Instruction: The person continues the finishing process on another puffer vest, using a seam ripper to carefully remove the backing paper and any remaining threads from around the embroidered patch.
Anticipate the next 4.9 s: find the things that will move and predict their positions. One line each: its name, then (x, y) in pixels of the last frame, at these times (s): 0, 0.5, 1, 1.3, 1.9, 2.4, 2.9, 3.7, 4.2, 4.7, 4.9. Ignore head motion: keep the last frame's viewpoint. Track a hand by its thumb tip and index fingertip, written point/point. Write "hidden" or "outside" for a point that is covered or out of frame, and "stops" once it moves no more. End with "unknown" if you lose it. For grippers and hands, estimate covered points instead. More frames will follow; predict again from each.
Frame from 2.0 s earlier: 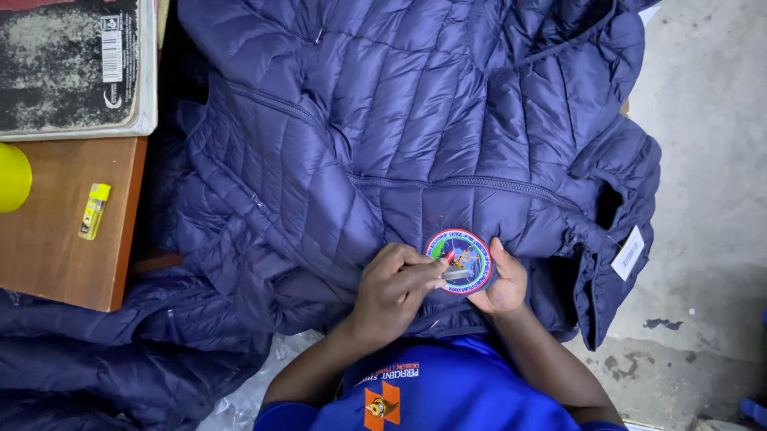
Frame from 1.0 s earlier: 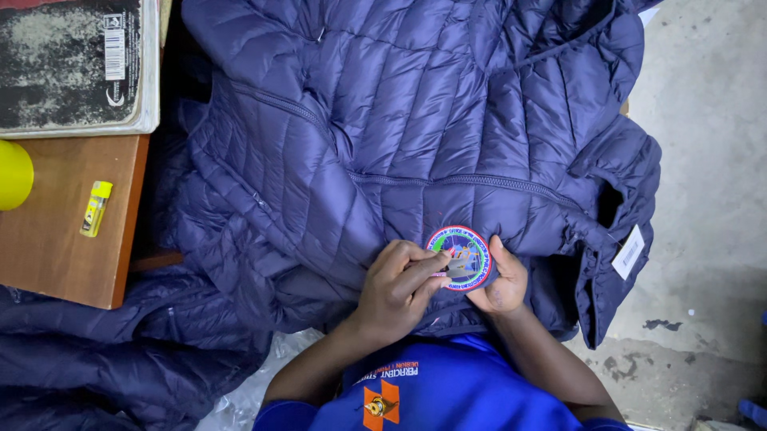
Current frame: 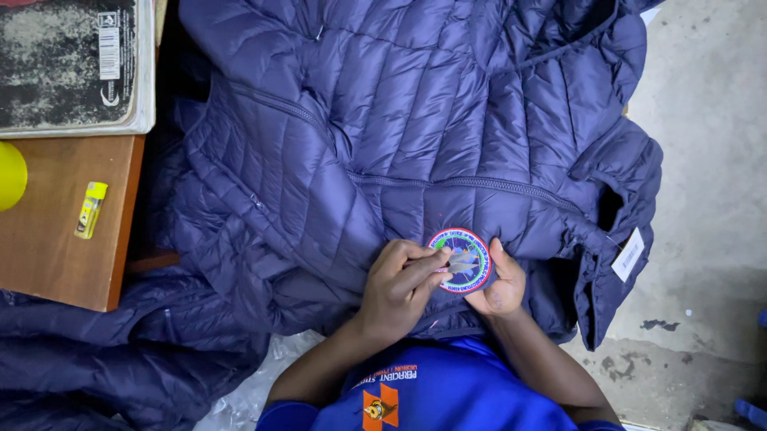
left hand: (448, 272)/(450, 253) (447, 270)/(451, 255) (446, 269)/(450, 253) (447, 268)/(452, 255) (448, 277)/(451, 255) (452, 276)/(455, 253) (453, 276)/(458, 254) (454, 278)/(458, 257) (451, 272)/(457, 268) (448, 266)/(449, 248) (447, 266)/(450, 251)

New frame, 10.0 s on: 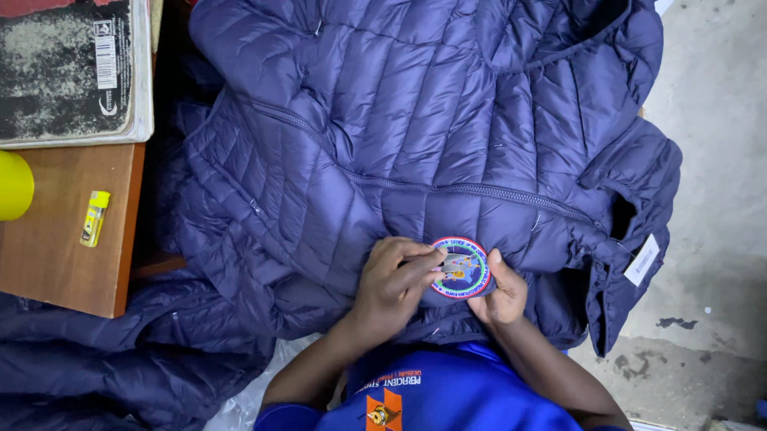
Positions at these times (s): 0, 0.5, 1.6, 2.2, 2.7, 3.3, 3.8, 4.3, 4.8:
pink-handled thread snips: (446, 262) (444, 252) (446, 248) (445, 248) (446, 248) (442, 245) (449, 254) stops
left hand: (442, 273)/(444, 254) (439, 262)/(447, 244) (442, 262)/(453, 240) (442, 263)/(454, 247) (441, 254)/(452, 253) (436, 254)/(444, 241) (447, 260)/(456, 254) (449, 257)/(456, 241) (446, 263)/(454, 245)

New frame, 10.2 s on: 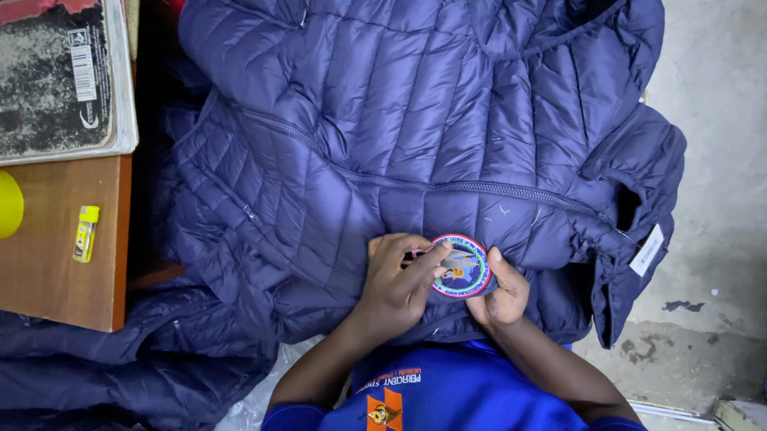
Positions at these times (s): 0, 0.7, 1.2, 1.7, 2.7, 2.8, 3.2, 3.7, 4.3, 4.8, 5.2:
pink-handled thread snips: (445, 256) (447, 256) (445, 253) (446, 257) (447, 255) (448, 255) (445, 249) (413, 275) (417, 282) (429, 256) (425, 261)
navy puffer vest with round patch: (430, 163) (429, 163) (429, 161) (428, 161) (430, 162) (430, 161) (429, 160) (425, 150) (427, 142) (434, 158) (433, 156)
left hand: (439, 268)/(451, 246) (442, 266)/(452, 255) (438, 262)/(451, 247) (442, 269)/(452, 249) (443, 265)/(454, 245) (443, 267)/(452, 247) (441, 259)/(450, 243) (432, 280)/(438, 246) (355, 254)/(354, 236) (432, 270)/(434, 231) (424, 275)/(439, 250)
right hand: (483, 254)/(462, 245) (484, 257)/(463, 249) (478, 259)/(462, 244) (480, 261)/(465, 239) (487, 253)/(461, 247) (485, 254)/(461, 247) (490, 256)/(468, 238) (495, 249)/(473, 227) (498, 253)/(481, 250) (501, 266)/(474, 237) (495, 262)/(473, 236)

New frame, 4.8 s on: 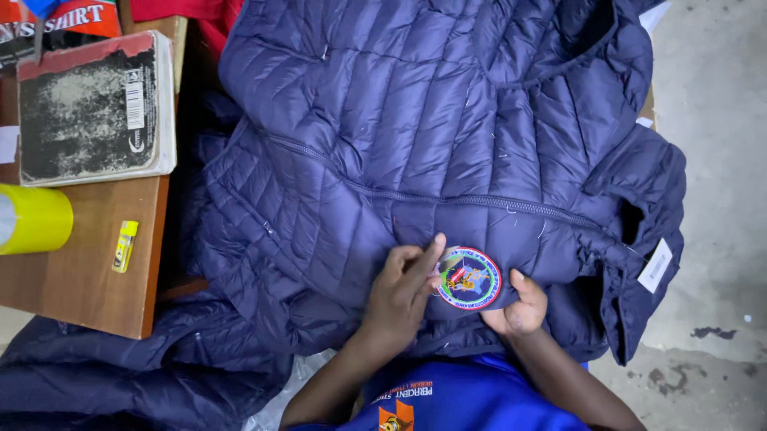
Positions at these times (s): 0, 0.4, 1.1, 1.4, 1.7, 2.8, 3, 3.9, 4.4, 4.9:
left hand: (439, 279)/(441, 243) (431, 284)/(446, 260) (430, 283)/(443, 256) (428, 281)/(442, 256) (428, 282)/(441, 260) (427, 279)/(440, 253) stops

